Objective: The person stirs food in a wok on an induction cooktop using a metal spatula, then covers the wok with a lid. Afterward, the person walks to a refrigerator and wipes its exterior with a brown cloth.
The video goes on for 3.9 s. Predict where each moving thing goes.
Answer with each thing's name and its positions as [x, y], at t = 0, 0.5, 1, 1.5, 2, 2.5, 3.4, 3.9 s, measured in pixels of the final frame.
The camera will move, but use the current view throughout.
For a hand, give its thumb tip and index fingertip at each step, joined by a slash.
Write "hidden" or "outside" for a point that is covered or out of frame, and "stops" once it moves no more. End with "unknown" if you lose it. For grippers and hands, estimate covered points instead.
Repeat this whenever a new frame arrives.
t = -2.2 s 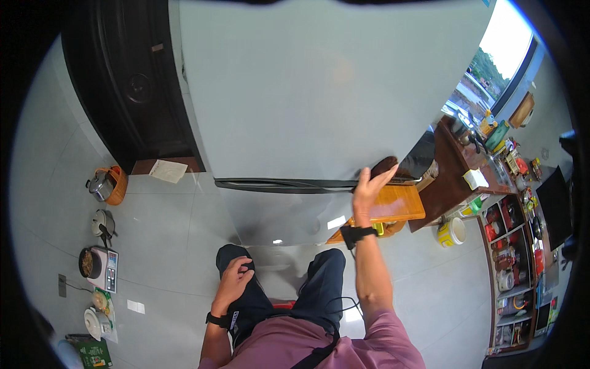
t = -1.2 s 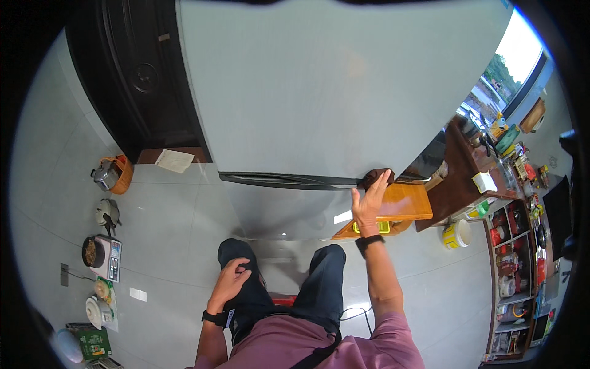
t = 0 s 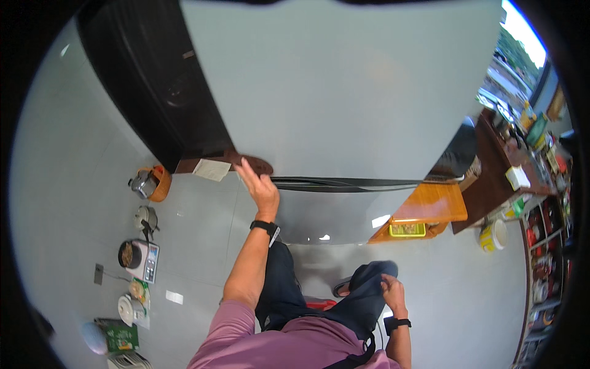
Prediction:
brown cloth: [254, 166] [344, 173] [352, 164] [249, 169] [359, 172] [425, 172] [248, 167] outside
left hand: [261, 173]/[241, 158] [351, 188]/[360, 169] [348, 179]/[351, 165] [263, 170]/[236, 166] [364, 192]/[371, 173] [408, 187]/[419, 179] [262, 167]/[242, 160] outside
right hand: [383, 284]/[383, 276] [358, 287]/[356, 281] [364, 293]/[364, 286] [358, 294]/[356, 290] [354, 292]/[352, 287] [361, 290]/[360, 285] [360, 288]/[360, 284] [357, 285]/[356, 281]

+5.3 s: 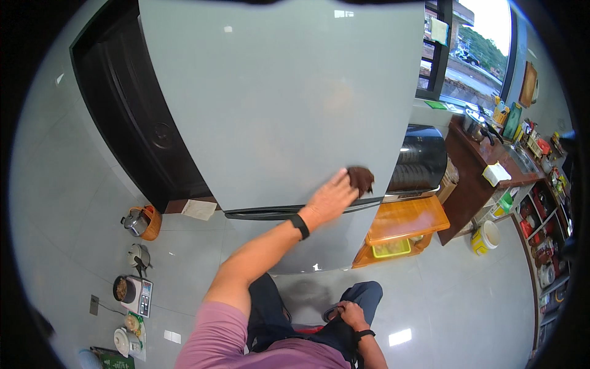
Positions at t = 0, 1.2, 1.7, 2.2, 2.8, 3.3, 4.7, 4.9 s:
brown cloth: [360, 180] [414, 75] [382, 205] [337, 263] [389, 225] [302, 213] [341, 149] [247, 167]
left hand: [345, 197]/[355, 188] [410, 105]/[416, 93] [376, 222]/[375, 217] [342, 246]/[351, 232] [279, 285]/[276, 274] [256, 301]/[252, 293] [257, 293]/[255, 286] [252, 293]/[249, 286]
right hand: [340, 308]/[338, 305] [344, 310]/[342, 308] [354, 294]/[352, 290] [345, 249]/[331, 250] [401, 211]/[391, 209] [294, 216]/[314, 198] [313, 152]/[333, 141] [233, 179]/[230, 166]

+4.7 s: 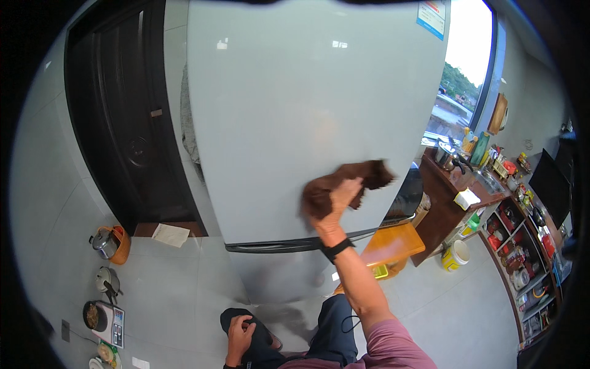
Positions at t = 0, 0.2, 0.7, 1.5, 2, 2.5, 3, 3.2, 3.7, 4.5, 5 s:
brown cloth: [343, 184] [252, 199] [349, 151] [330, 134] [224, 85] [416, 132] [329, 46] [217, 90] [408, 52] [360, 86] [236, 185]
left hand: [254, 325]/[250, 318] [249, 326]/[245, 319] [248, 334]/[243, 327] [257, 324]/[252, 318] [239, 337]/[235, 332] [251, 321]/[247, 315] [249, 323]/[244, 318] [248, 322]/[243, 316] [247, 327]/[243, 322] [251, 324]/[247, 318] [243, 338]/[239, 331]
right hand: [316, 187]/[336, 177] [237, 211]/[235, 196] [329, 159]/[348, 144] [310, 149]/[317, 124] [218, 107]/[221, 77] [399, 127]/[415, 119] [304, 63]/[308, 48] [215, 112]/[210, 91] [391, 55]/[411, 45] [338, 104]/[346, 76] [243, 196]/[246, 196]

